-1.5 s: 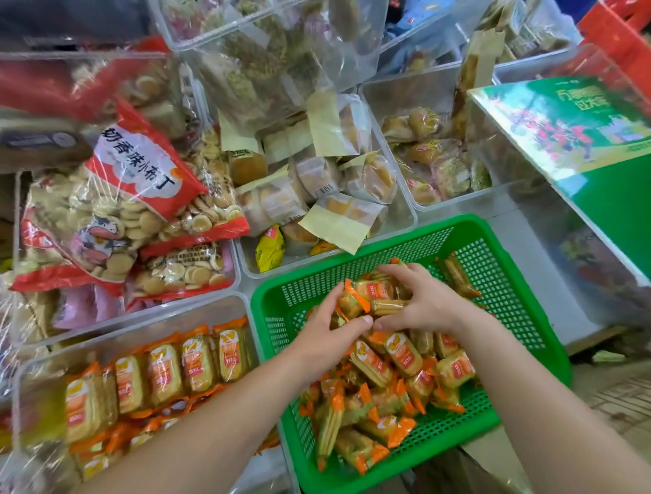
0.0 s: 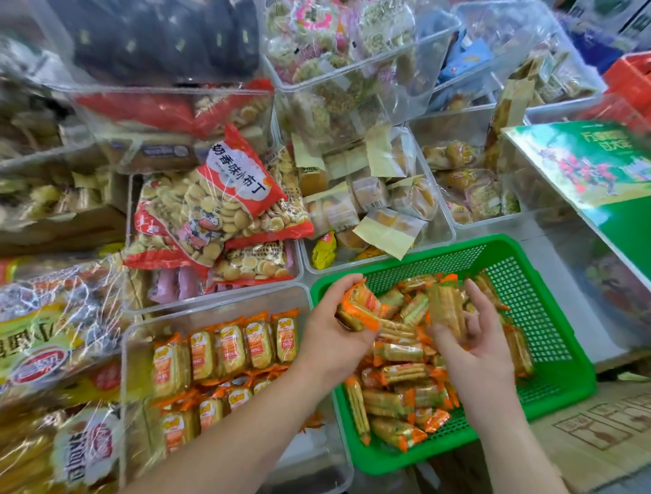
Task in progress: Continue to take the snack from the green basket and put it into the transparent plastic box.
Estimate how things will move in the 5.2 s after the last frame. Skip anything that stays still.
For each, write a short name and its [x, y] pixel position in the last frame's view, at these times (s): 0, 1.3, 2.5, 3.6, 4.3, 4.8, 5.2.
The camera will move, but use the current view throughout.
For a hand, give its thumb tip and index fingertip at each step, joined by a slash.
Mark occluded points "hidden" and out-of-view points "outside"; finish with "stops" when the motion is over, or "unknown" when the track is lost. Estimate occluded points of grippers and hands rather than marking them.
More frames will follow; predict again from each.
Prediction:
orange-wrapped snack cake: [448, 311] [111, 344] [176, 372] [191, 359] [198, 354] stops
orange-wrapped snack cake: hidden hidden [52, 429] [51, 422] [37, 424] [78, 422] [149, 427]
orange-wrapped snack cake: hidden hidden [27, 407] [33, 399] [17, 404] [58, 397] [118, 397]
orange-wrapped snack cake: [358, 314] [59, 414] outside [9, 431] outside [35, 426] [95, 426]
left hand: [378, 329]/[367, 283] [103, 415]/[83, 362] [65, 421]/[31, 378] [66, 420]/[40, 372] [52, 421]/[20, 376] [93, 415]/[65, 367] [143, 412]/[123, 368]
right hand: [435, 325]/[461, 281] [104, 357]/[100, 313] [158, 388]/[184, 352] [164, 363]/[202, 320] [182, 361]/[204, 324] [124, 376]/[153, 358] [166, 402]/[173, 388]

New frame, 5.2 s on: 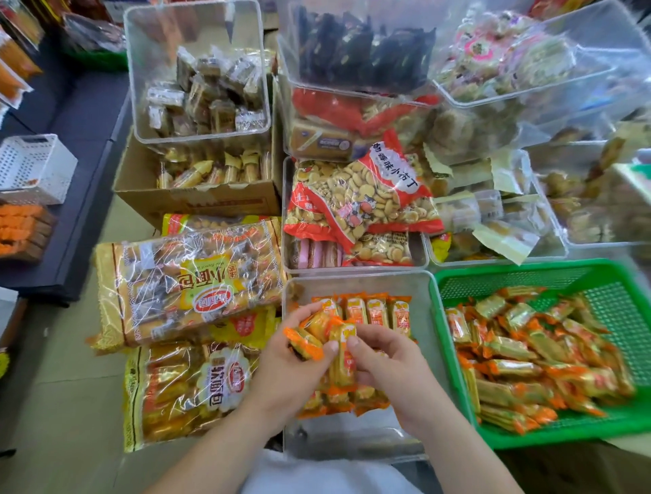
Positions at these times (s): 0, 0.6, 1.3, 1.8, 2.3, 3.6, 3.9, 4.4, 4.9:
orange-wrapped snack cake: [343, 354] [358, 311] stops
orange-wrapped snack cake: [317, 327] [295, 324] [307, 325] [378, 331] [395, 323] [377, 314] stops
orange-wrapped snack cake: [304, 344] [272, 341] [280, 337] [338, 359] [319, 348] [360, 354] [414, 350] [408, 333] [418, 324]
left hand: [340, 342]/[326, 304] [306, 335]/[289, 301] [318, 336]/[302, 298] [369, 366]/[360, 316] [350, 353]/[345, 321] [377, 374]/[372, 341] [370, 373]/[354, 324] [377, 351]/[380, 338] [370, 352]/[362, 336]
right hand: [349, 340]/[349, 331] [356, 305]/[367, 293] [364, 315]/[363, 310] [397, 326]/[404, 312] [386, 301]/[405, 291] [352, 363]/[350, 355] [420, 339]/[421, 346] [400, 350]/[399, 331] [423, 345]/[438, 315]

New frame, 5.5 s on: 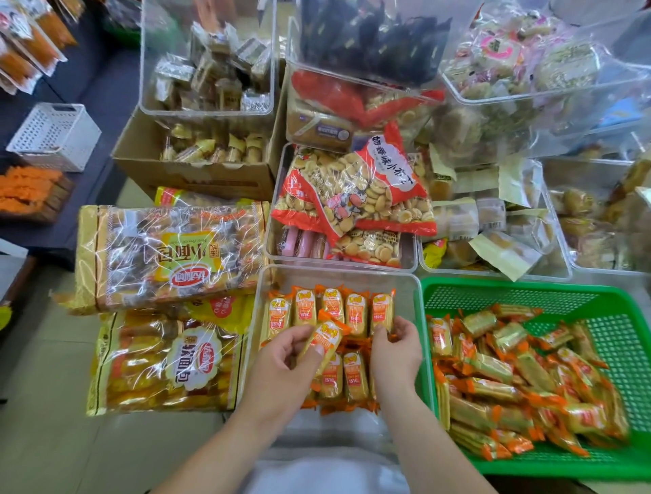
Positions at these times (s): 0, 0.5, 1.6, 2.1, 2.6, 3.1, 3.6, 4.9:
orange-wrapped snack cake: [321, 346] [300, 351] [269, 373] [276, 372] stops
left hand: [320, 343]/[314, 320] [300, 345]/[293, 325] [228, 361]/[232, 350] [278, 366]/[281, 350] [464, 407]/[461, 386] [505, 403]/[478, 328] [495, 402]/[489, 339] [509, 350]/[512, 318]
right hand: [383, 323]/[393, 314] [382, 324]/[401, 315] [268, 364]/[276, 381] [300, 362]/[314, 359] [483, 400]/[489, 388] [535, 374]/[579, 357] [518, 356]/[512, 331] [555, 350]/[549, 339]

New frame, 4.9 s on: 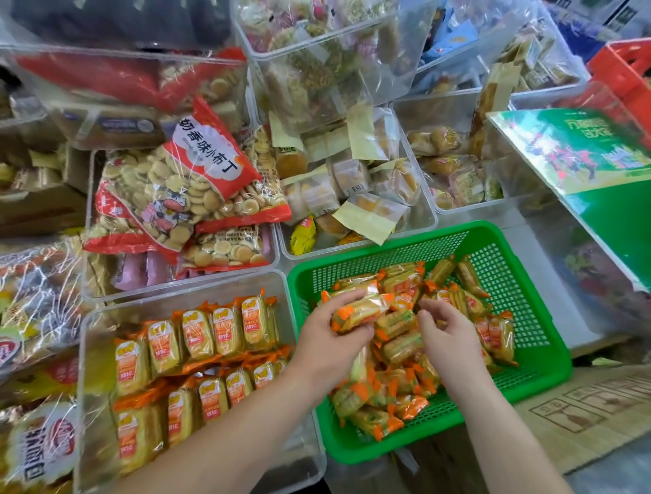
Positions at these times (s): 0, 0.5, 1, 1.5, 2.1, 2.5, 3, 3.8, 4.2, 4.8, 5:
orange-wrapped snack cake: hidden [374, 322] [312, 326] [138, 424] [145, 436] [173, 419] stops
orange-wrapped snack cake: [363, 312] [282, 324] [146, 385] outside outside outside outside [75, 429] [181, 432] [195, 413] [190, 416]
orange-wrapped snack cake: hidden hidden hidden hidden hidden hidden hidden [61, 434] [33, 448] [13, 451] [21, 449]
orange-wrapped snack cake: [358, 369] [283, 391] [155, 457] outside outside outside outside outside outside outside outside
left hand: [373, 327]/[370, 292] [304, 340]/[298, 299] [187, 392]/[173, 346] [19, 452]/[2, 401] outside outside [4, 492]/outside [71, 478]/[59, 416] [49, 481]/[30, 425] [31, 481]/[11, 423] [35, 482]/[16, 424]
right hand: [423, 308]/[420, 296] [357, 344]/[366, 303] [304, 318]/[308, 317] [128, 411]/[132, 414] [141, 421]/[158, 391] [156, 402]/[193, 375] [144, 399]/[153, 395] [79, 433]/[112, 399] [164, 426]/[208, 393] [209, 399]/[216, 397] [197, 399]/[215, 387]

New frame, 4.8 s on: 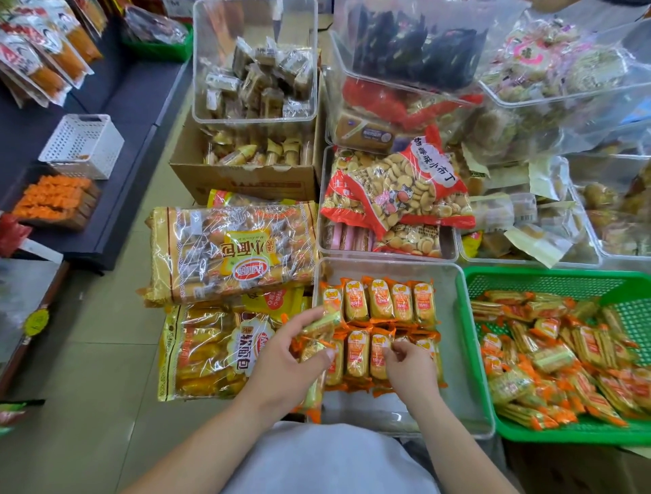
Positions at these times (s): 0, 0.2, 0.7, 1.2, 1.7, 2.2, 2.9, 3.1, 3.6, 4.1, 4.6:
orange-wrapped snack cake: [321, 325] [325, 326] [377, 330] [428, 329] [423, 347] [425, 357] [402, 354] stops
orange-wrapped snack cake: hidden hidden hidden hidden [399, 356] [356, 352] [367, 363] [391, 347] [438, 336] [429, 341] [448, 351]
orange-wrapped snack cake: [312, 382] [314, 383] [356, 392] [399, 398] [409, 416] [364, 403] [370, 421] [395, 406] [411, 377] [415, 354] [406, 358]
left hand: [334, 347]/[327, 306] [336, 349]/[329, 308] [383, 365]/[388, 316] [415, 371]/[404, 303] [415, 366]/[407, 323] [366, 358]/[347, 326] [376, 372]/[354, 334] [411, 376]/[383, 324] [431, 375]/[395, 326] [422, 359]/[409, 311] [425, 345]/[383, 316]
right hand: [391, 349]/[390, 351] [387, 345]/[393, 342] [391, 330]/[405, 306] [441, 336]/[449, 321] [420, 368]/[419, 334] [430, 356]/[435, 332] [412, 348]/[419, 339] [417, 339]/[411, 337] [448, 340]/[459, 329] [433, 352]/[427, 313] [440, 349]/[447, 353]

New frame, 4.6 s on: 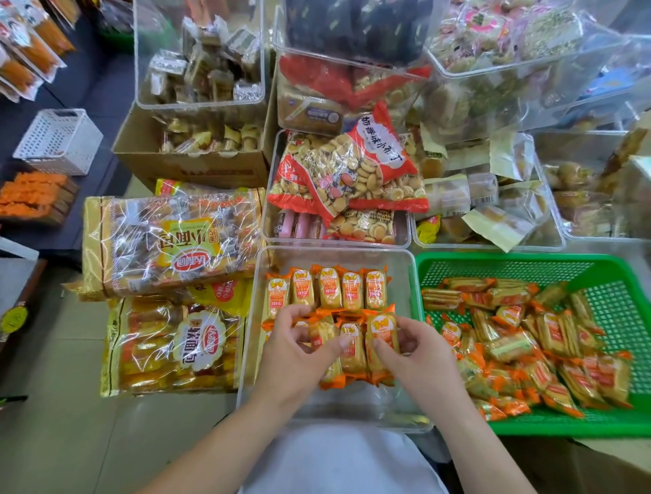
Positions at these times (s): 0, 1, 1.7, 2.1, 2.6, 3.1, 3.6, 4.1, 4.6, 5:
orange-wrapped snack cake: [325, 348] [262, 331] [270, 305] [252, 304] [265, 286] [277, 291] stops
bunch of orange-wrapped snack cakes: hidden hidden hidden hidden hidden hidden hidden [503, 366] [500, 363] [497, 351]
left hand: [350, 334]/[313, 306] [283, 331]/[260, 319] [239, 325]/[235, 300] [230, 300]/[226, 261] [244, 303]/[247, 286] [221, 299]/[223, 272] [307, 310]/[307, 289] [493, 368]/[486, 338] [498, 381]/[475, 325] [498, 352]/[474, 304]
right hand: [374, 339]/[381, 343] [368, 333]/[387, 323] [265, 306]/[278, 298] [248, 301]/[254, 280] [262, 290]/[268, 280] [275, 281]/[293, 277] [322, 303]/[334, 304] [533, 364]/[541, 356] [516, 342]/[537, 336] [507, 320]/[517, 320]

